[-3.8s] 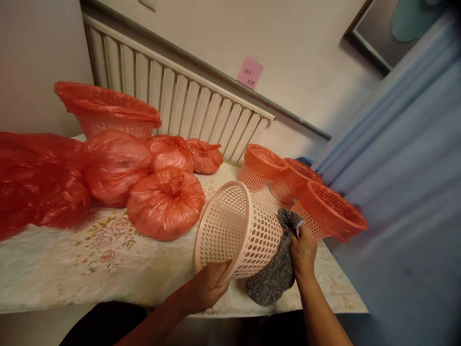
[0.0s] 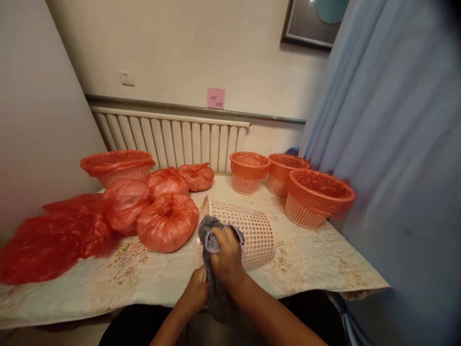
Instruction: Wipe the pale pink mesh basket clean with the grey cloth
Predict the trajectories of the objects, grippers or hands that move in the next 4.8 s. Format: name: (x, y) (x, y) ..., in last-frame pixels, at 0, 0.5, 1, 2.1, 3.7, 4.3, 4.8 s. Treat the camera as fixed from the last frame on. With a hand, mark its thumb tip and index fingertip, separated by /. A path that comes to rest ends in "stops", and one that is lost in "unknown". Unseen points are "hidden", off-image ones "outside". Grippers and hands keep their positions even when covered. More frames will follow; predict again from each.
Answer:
grey cloth: (215, 264) (218, 261) (258, 257) (268, 254) (230, 268) (255, 262) (236, 263)
right hand: (216, 247)/(209, 232) (217, 229)/(213, 223) (264, 224)/(259, 220) (276, 221)/(274, 220) (231, 225)/(229, 224) (266, 236)/(265, 240) (240, 231)/(238, 232)

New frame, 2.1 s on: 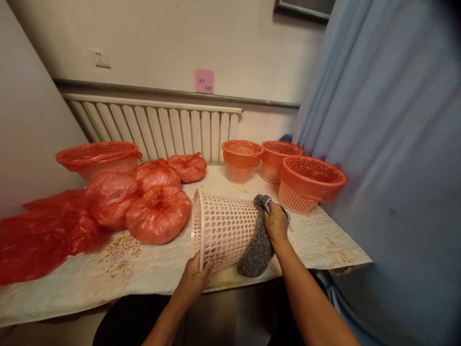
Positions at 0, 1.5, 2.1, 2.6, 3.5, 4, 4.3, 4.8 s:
grey cloth: (259, 241) (220, 258) (245, 250) (226, 252) (254, 246) (241, 249) (220, 260) (259, 243)
left hand: (213, 260)/(216, 250) (220, 252)/(220, 234) (218, 255)/(220, 240) (219, 258)/(220, 243) (218, 238)/(218, 232) (219, 247)/(222, 239) (216, 255)/(221, 240) (217, 256)/(223, 245)
right hand: (266, 209)/(265, 208) (220, 215)/(218, 214) (256, 224)/(255, 228) (229, 221)/(227, 222) (266, 219)/(266, 223) (247, 229)/(248, 235) (219, 228)/(217, 230) (268, 211)/(270, 211)

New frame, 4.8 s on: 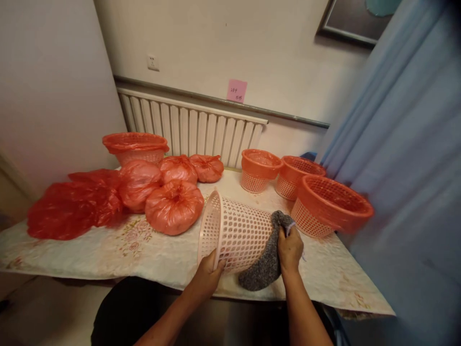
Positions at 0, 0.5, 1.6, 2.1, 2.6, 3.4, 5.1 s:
grey cloth: (267, 257) (217, 258) (234, 262) (275, 264) (237, 261) (229, 260) (224, 241)
left hand: (226, 259)/(232, 250) (228, 266)/(233, 260) (233, 265)/(235, 248) (231, 264)/(233, 248) (230, 270)/(237, 254) (226, 276)/(236, 256) (229, 288)/(240, 283)
right hand: (283, 227)/(284, 227) (218, 264)/(223, 250) (238, 228)/(237, 228) (291, 233)/(291, 234) (242, 251)/(241, 250) (233, 231)/(232, 232) (227, 244)/(224, 238)

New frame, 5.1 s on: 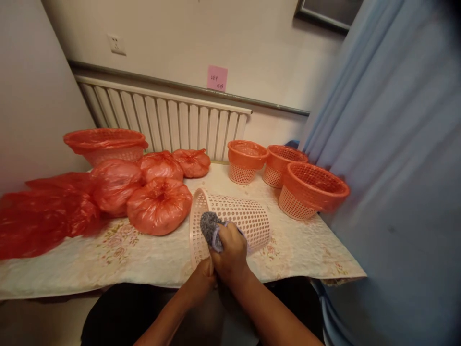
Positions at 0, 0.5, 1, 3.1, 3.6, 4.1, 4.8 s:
pale pink mesh basket: (230, 223) (231, 225) (228, 231) hidden (232, 230) (246, 238) (246, 242)
grey cloth: (213, 235) (221, 236) (250, 248) (234, 247) (253, 252) (293, 261) (288, 272)
left hand: (222, 280)/(232, 273) (222, 271)/(229, 242) (234, 262)/(235, 235) unknown
right hand: (216, 238)/(213, 233) (222, 225)/(220, 224) (258, 214)/(254, 211) (229, 251)/(234, 244) (249, 253)/(254, 249) (288, 262)/(290, 256) (287, 243)/(290, 240)

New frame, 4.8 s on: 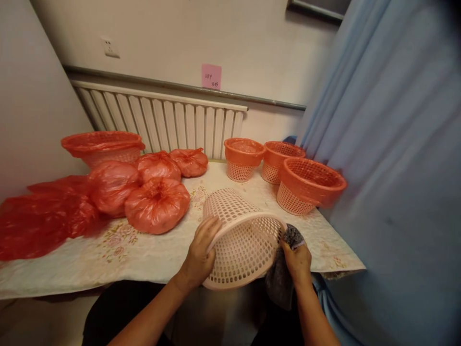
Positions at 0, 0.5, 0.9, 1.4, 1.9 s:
pale pink mesh basket: (240, 238) (241, 236) (241, 235) (243, 230) (243, 227)
grey cloth: (284, 266) (286, 263) (283, 246) (223, 272) (237, 265)
left hand: (209, 247)/(223, 223) (219, 262)/(234, 240) (221, 262)/(237, 240) (229, 261)/(234, 242) (220, 258)/(231, 244)
right hand: (282, 238)/(286, 235) (298, 242)/(301, 241) (289, 232)/(291, 225) (220, 280)/(222, 263) (234, 270)/(236, 255)

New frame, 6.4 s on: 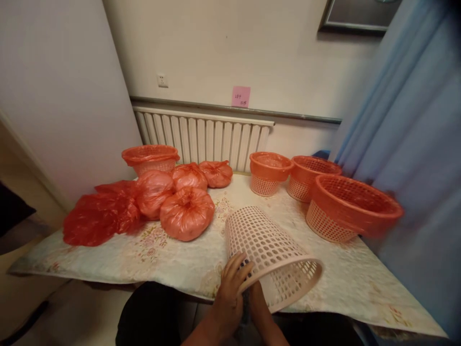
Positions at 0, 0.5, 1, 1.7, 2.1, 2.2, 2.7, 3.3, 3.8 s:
pale pink mesh basket: (268, 256) (270, 252) (271, 254) (271, 250) (269, 251) (268, 250) (250, 237) (243, 237) (249, 236)
grey cloth: hidden (253, 292) (248, 294) (256, 294) (250, 292) (245, 296) (224, 277) (246, 278) hidden
left hand: (243, 286)/(252, 266) (239, 284)/(251, 264) (239, 282)/(251, 263) (233, 274)/(232, 248) (232, 284)/(233, 266) (231, 284)/(232, 264) (213, 266)/(214, 249) (217, 266)/(216, 251) (228, 278)/(228, 274)

